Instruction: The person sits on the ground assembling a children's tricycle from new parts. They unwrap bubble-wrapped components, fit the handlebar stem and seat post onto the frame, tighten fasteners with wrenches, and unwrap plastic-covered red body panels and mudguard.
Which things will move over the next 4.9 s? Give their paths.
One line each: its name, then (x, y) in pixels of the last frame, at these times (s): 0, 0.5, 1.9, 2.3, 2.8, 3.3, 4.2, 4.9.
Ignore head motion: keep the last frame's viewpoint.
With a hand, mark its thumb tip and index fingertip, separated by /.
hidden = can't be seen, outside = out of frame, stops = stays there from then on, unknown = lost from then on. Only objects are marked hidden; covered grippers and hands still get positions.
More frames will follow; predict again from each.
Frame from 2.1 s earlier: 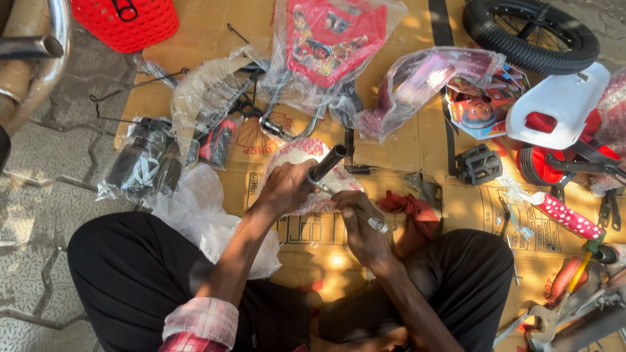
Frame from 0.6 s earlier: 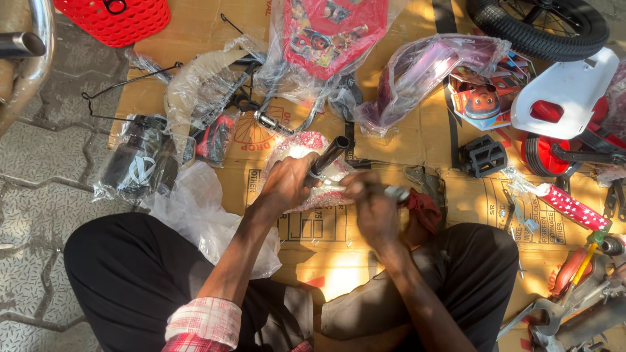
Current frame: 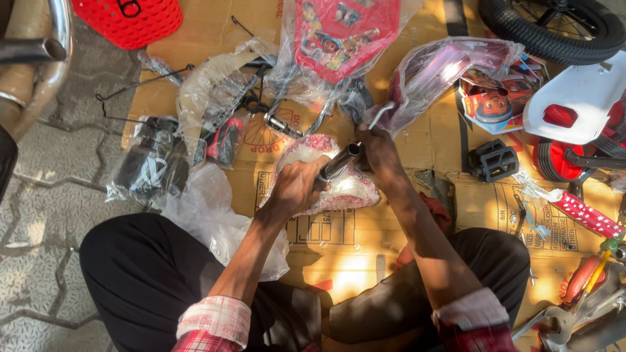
bubble-wrapped pink saddle with black seat post: (326, 174) (328, 181) (335, 180) (338, 178) (331, 186) (326, 173) (337, 198) (321, 81)
silver ring wrench: (370, 127) (364, 206) (350, 226) (375, 129) (375, 194) (372, 175) hidden (359, 201)
left hand: (321, 188)/(329, 168) (320, 194)/(332, 179) (330, 190)/(339, 172) (336, 186)/(345, 162) (336, 197)/(341, 184) (331, 181)/(339, 165) (337, 223)/(333, 208) (287, 162)/(264, 136)
right hand: (359, 124)/(353, 139) (367, 210)/(358, 205) (357, 230)/(355, 225) (374, 123)/(366, 139) (384, 204)/(371, 199) (385, 163)/(368, 169) (399, 205)/(381, 194) (318, 94)/(332, 64)

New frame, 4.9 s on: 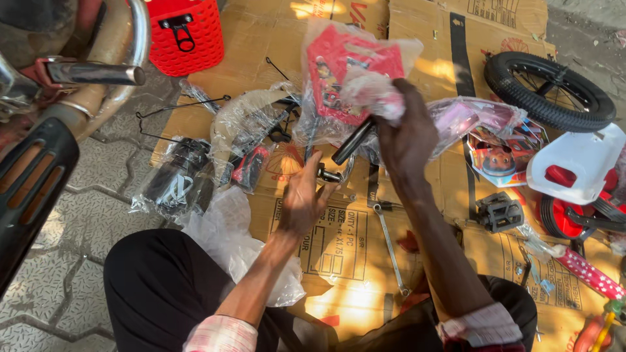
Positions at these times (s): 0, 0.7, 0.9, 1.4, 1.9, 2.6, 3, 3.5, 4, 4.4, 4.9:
bubble-wrapped pink saddle with black seat post: (370, 106) (314, 161) (316, 162) (321, 160) (316, 154) (335, 157) stops
silver slip-joint pliers: hidden hidden hidden hidden hidden hidden hidden hidden (398, 224) (364, 172) (372, 198)
left hand: (333, 180)/(314, 151) (338, 183)/(328, 171) (327, 181)/(324, 181) (341, 171)/(344, 173) (344, 173)/(343, 176) (338, 177)/(334, 176) (319, 172)/(326, 175) (325, 187)/(329, 193) (384, 215)/(392, 199) (365, 216)/(360, 206) (362, 215)/(363, 209)
right hand: (377, 114)/(398, 86) (319, 173)/(323, 141) (321, 182)/(327, 139) (518, 257)/(521, 254) (541, 348)/(543, 344) outside (556, 338)/(559, 351) (554, 304)/(553, 313) (442, 220)/(434, 213) (380, 189)/(365, 174) (360, 211)/(351, 208)

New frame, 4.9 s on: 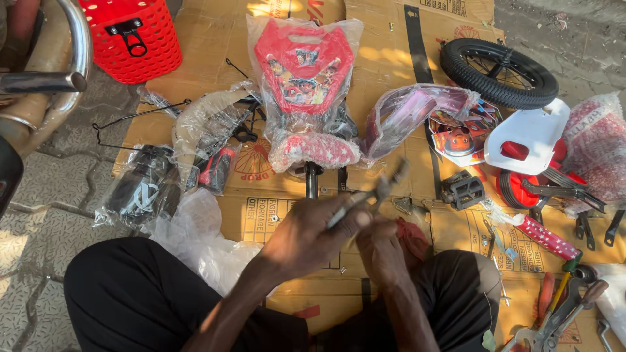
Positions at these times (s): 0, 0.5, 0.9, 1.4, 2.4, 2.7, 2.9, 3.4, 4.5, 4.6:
bubble-wrapped pink saddle with black seat post: (314, 154) (314, 154) (314, 154) (319, 152) (313, 150) (319, 147) (317, 148) (324, 146) (320, 156) (320, 156)
silver slip-joint pliers: (370, 194) (333, 198) (329, 211) (317, 221) (293, 196) (289, 195) (290, 195) (307, 200) (400, 195) (401, 193)
left hand: (360, 219)/(360, 210) (319, 198)/(326, 208) (323, 205)/(332, 205) (303, 153)/(302, 128) (296, 145)/(303, 116) (306, 139)/(315, 123) (305, 135)/(319, 125) (326, 147)/(338, 120) (309, 205)/(303, 205) (311, 199)/(305, 197)
right hand: (356, 213)/(342, 211) (355, 222)/(344, 219) (322, 231)/(315, 237) (310, 236)/(293, 231) (286, 203)/(272, 198) (284, 195)/(267, 186) (287, 195)/(267, 190) (304, 192)/(290, 205) (389, 221)/(404, 202) (386, 217)/(394, 202)

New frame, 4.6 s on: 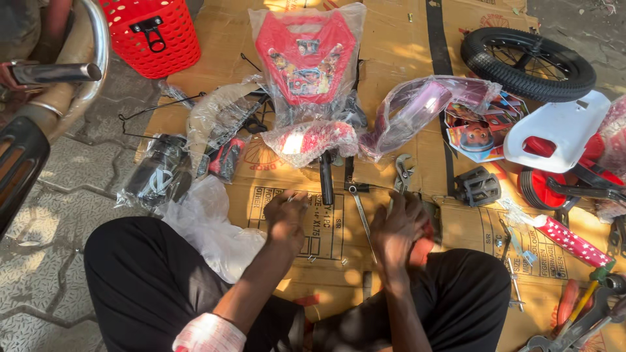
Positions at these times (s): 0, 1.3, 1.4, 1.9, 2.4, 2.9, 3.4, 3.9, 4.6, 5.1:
bubble-wrapped pink saddle with black seat post: (313, 144) (298, 138) (297, 137) (293, 137) (292, 137) (297, 121) (292, 56) (292, 66) (292, 83) (280, 93)
red cartoon backrest in plastic wrap: (307, 60) (307, 60) (307, 60) (307, 60) (307, 60) (307, 64) (334, 88) (308, 122) (269, 171) (264, 173)
silver slip-joint pliers: (401, 186) (382, 190) stops
small metal nut: hidden hidden hidden hidden hidden hidden hidden hidden (361, 96) (294, 61)
left hand: (303, 187)/(298, 185) (293, 152)/(297, 154) (291, 151)/(292, 150) (288, 152)/(288, 154) (288, 151)/(289, 157) (293, 150)/(291, 128) (283, 40)/(273, 29) unknown
right hand: (380, 209)/(389, 194) (302, 191)/(302, 182) (300, 193)/(299, 183) (294, 191)/(297, 180) (294, 191)/(296, 177) (307, 191)/(304, 169) (286, 208)/(286, 202) (328, 179)/(327, 171) (355, 107)/(360, 99) (294, 67)/(301, 59)

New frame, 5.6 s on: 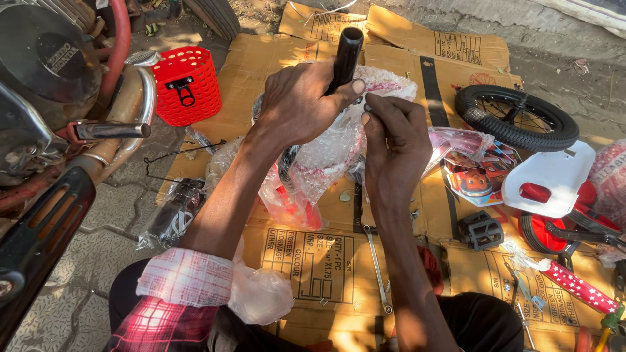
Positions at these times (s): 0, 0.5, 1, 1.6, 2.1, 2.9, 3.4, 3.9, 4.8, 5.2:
bubble-wrapped pink saddle with black seat post: (335, 132) (331, 133) (335, 132) (320, 140) (308, 141) (302, 152) (313, 150) (325, 147) (315, 135) (306, 136)
red cartoon backrest in plastic wrap: (291, 208) (292, 208) (290, 206) (283, 205) (288, 206) (289, 211) (297, 210) (304, 208) (284, 210) (281, 211)
long offset ring wrench: hidden hidden hidden hidden outside outside outside (524, 292) (385, 145) (379, 110)
small metal nut: (364, 104) (357, 102) (353, 106) (344, 104) (333, 102) hidden hidden hidden hidden hidden
left hand: (363, 87)/(335, 95) (360, 89)/(338, 98) (356, 91)/(333, 98) (345, 90)/(327, 91) (335, 90)/(313, 87) (323, 93)/(309, 101) unknown
right hand: (364, 116)/(371, 95) (357, 110)/(363, 101) (382, 137)/(367, 102) (344, 120)/(351, 100) (337, 118)/(341, 111) (343, 118)/(345, 110) (412, 196)/(410, 189) outside (370, 143)/(367, 137) (360, 120)/(357, 118)

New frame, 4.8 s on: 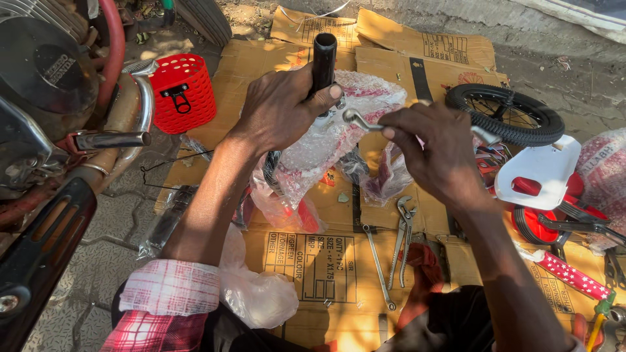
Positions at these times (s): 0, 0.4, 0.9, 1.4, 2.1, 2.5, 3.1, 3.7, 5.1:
long offset ring wrench: (419, 127) (412, 87) (430, 67) (388, 115) (418, 64) (394, 115) (429, 77) (429, 67) (414, 64)
left hand: (341, 92)/(317, 94) (339, 90)/(314, 95) (346, 92)/(323, 95) (331, 88)/(309, 92) (337, 96)/(317, 95) (332, 93)/(311, 95) (339, 95)/(314, 95) (345, 123)/(310, 101) (331, 115)/(306, 108)
right hand: (390, 133)/(385, 126) (376, 108)/(373, 106) (394, 111)/(391, 109) (363, 125)/(361, 123) (384, 108)/(383, 108) (367, 126)/(366, 122) (386, 120)/(382, 116) (383, 113)/(380, 109) (367, 109)/(364, 105)

